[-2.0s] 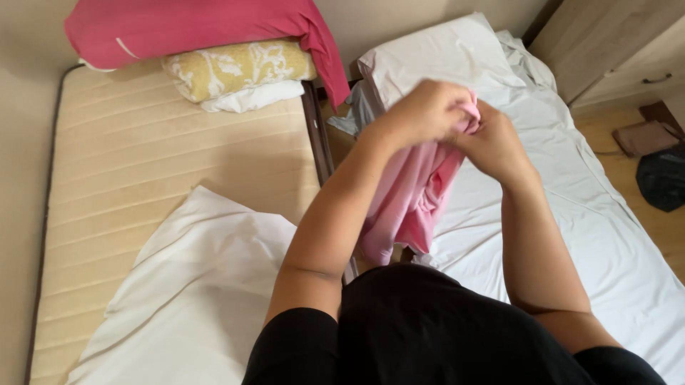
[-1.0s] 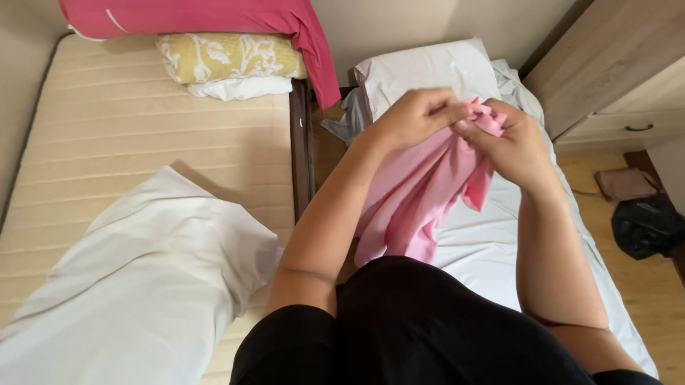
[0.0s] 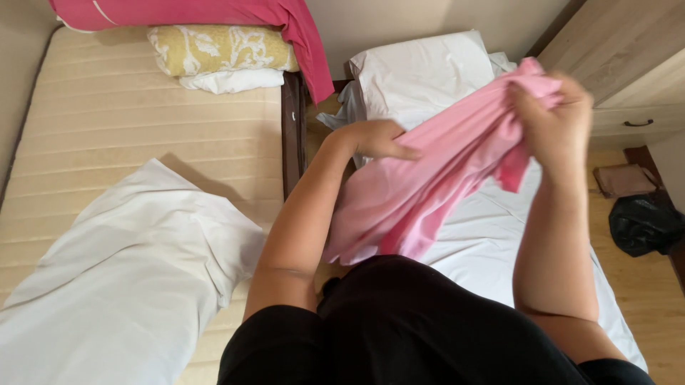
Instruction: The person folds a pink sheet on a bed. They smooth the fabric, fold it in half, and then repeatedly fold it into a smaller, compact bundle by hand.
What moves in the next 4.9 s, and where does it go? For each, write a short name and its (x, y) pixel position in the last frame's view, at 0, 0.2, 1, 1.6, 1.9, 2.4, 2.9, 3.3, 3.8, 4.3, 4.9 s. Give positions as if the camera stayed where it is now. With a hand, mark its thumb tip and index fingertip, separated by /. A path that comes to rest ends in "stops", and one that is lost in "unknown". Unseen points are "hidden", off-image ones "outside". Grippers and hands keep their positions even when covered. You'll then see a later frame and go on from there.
light pink sheet: (433, 176) (439, 163) (440, 157) (427, 151) (407, 175) (422, 141) (395, 150) (398, 150) (423, 135) (437, 140) (402, 171)
left hand: (422, 156)/(399, 159) (394, 122)/(380, 142) (408, 149)/(396, 168) (398, 70)/(387, 92) (453, 77)/(464, 78) (361, 94)/(351, 113) (409, 14)/(403, 39) (420, 93)/(415, 80) (367, 128)/(372, 156) (420, 128)/(419, 123) (452, 92)/(465, 98)
right hand: (516, 93)/(517, 105) (542, 80)/(545, 97) (517, 67)/(508, 92) (506, 83)/(500, 101) (438, 104)/(449, 123) (516, 39)/(509, 54) (425, 103)/(435, 95) (446, 64)/(436, 87) (524, 25)/(514, 61) (513, 40)/(503, 74) (416, 130)/(415, 126)

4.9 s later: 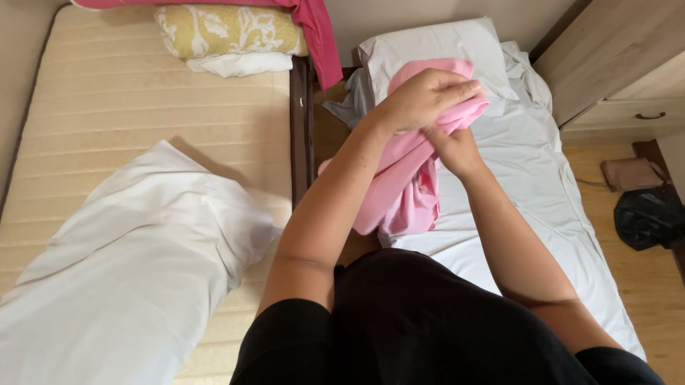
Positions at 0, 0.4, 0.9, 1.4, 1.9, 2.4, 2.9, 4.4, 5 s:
light pink sheet: (412, 160) (440, 128) (446, 126) (447, 130) (441, 130) (435, 103) (441, 118) (396, 151) (409, 141)
left hand: (468, 79)/(480, 86) (418, 123)/(417, 121) (409, 90)/(407, 97) (400, 70)/(402, 78) (405, 67)/(431, 54) (348, 21)/(383, 17) (389, 83)/(389, 90) outside (373, 66)/(382, 71)
right hand: (427, 119)/(426, 115) (524, 72)/(494, 73) (544, 74)/(516, 74) (555, 75)/(520, 73) (520, 75)/(493, 90) (562, 57)/(519, 69) (570, 53)/(518, 70) (401, 124)/(404, 128) (452, 80)/(453, 88)

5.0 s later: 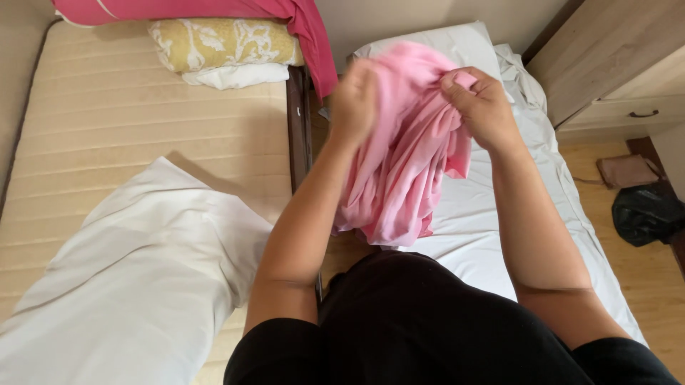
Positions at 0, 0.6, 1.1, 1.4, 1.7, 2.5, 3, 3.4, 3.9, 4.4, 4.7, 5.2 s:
light pink sheet: (405, 144) (429, 161) (426, 124) (424, 132) (429, 154) (363, 180) (393, 172) (396, 178) (383, 187) (372, 181) (364, 182) (346, 194)
left hand: (364, 71)/(374, 76) (435, 98)/(449, 83) (323, 10)/outside (363, 39)/(378, 49) (373, 127)/(388, 126) (241, 8)/(252, 6) (359, 56)/(343, 31) (398, 94)/(414, 88) (393, 100)/(407, 93) (382, 92)/(387, 93) (341, 88)/(349, 82) (362, 124)/(361, 130)
right hand: (444, 82)/(446, 89) (474, 94)/(466, 68) (547, 71)/(545, 48) (540, 63)/(527, 52) (534, 67)/(532, 47) (532, 62)/(542, 56) (476, 50)/(493, 33) (413, 103)/(429, 60) (406, 129)/(410, 117) (387, 145)/(386, 139) (393, 138)/(396, 130) (375, 139)/(383, 123)

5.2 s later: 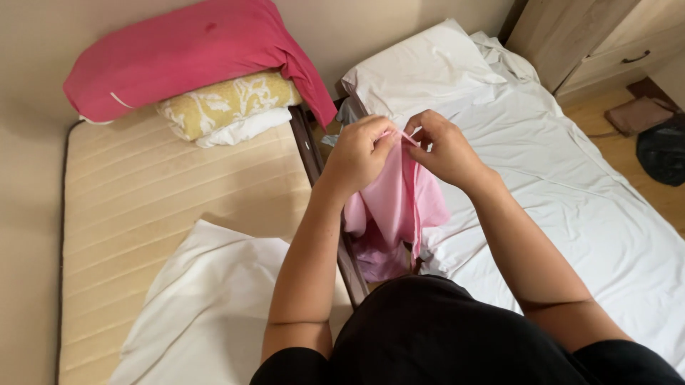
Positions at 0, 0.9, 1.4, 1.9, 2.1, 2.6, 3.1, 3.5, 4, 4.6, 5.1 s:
light pink sheet: (394, 203) (408, 196) (408, 175) (407, 177) (404, 160) (429, 166) (413, 169) (395, 168) (398, 168) (390, 166) (415, 173)
left hand: (395, 134)/(396, 140) (407, 127)/(408, 119) (386, 97)/(389, 90) (385, 91)/(386, 85) (346, 95)/(344, 89) (428, 115)/(422, 92) (408, 103)/(408, 100) (359, 96)/(361, 89) (380, 93)/(385, 85) (343, 107)/(344, 100) (407, 124)/(386, 92)
right hand: (405, 145)/(409, 129) (406, 130)/(410, 118) (421, 126)/(422, 117) (407, 152)/(405, 150) (425, 124)/(424, 118) (434, 103)/(425, 96) (427, 127)/(428, 120) (423, 148)/(421, 145) (408, 158)/(413, 156) (419, 154)/(423, 151) (430, 124)/(427, 114)

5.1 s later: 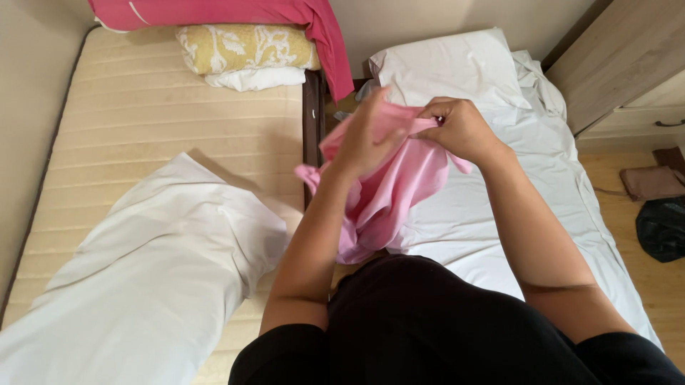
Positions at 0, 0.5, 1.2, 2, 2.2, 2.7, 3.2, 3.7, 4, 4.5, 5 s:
light pink sheet: (387, 182) (396, 189) (388, 184) (376, 170) (377, 175) (387, 197) (385, 197) (386, 198) (387, 199) (383, 195) (381, 194)
left hand: (395, 131)/(383, 92) (427, 137)/(422, 112) (401, 130)/(399, 125) (367, 123)/(366, 116) (360, 139)/(355, 126) (418, 143)/(417, 134) (411, 138)/(413, 133) (417, 135)/(417, 130) (420, 137)/(420, 132) (410, 129)/(410, 125) (408, 124)/(409, 121)
right hand: (417, 138)/(417, 127) (421, 140)/(419, 132) (416, 158)/(417, 149) (449, 134)/(450, 125) (447, 130)/(445, 120) (423, 138)/(420, 130) (428, 138)/(420, 126) (428, 126)/(427, 95) (420, 129)/(418, 106) (412, 142)/(416, 132) (403, 150)/(407, 140)

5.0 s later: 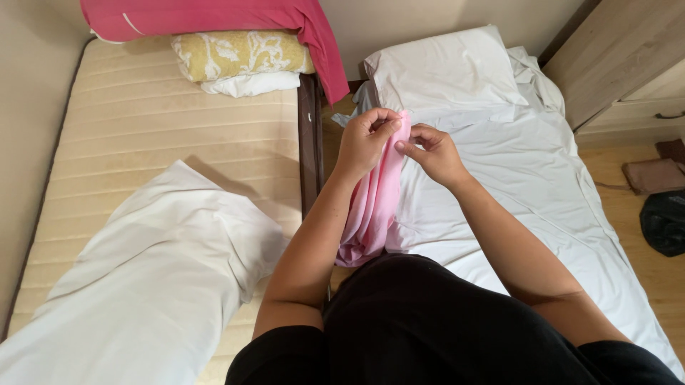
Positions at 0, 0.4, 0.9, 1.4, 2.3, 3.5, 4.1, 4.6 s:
light pink sheet: (375, 192) (376, 193) (377, 197) (372, 190) (365, 182) (357, 167) (361, 154) (383, 178)
left hand: (398, 122)/(399, 118) (394, 118)/(394, 114) (395, 127)/(398, 123) (402, 98)/(414, 96) (387, 80)/(398, 81) (379, 28)/(391, 31) (326, 19)/(338, 13) (424, 103)/(429, 65)
right hand: (396, 148)/(399, 138) (409, 136)/(413, 131) (401, 144)/(409, 133) (393, 148)/(395, 139) (397, 148)/(403, 147) (376, 162)/(374, 157) (413, 134)/(414, 137) (439, 99)/(437, 100)

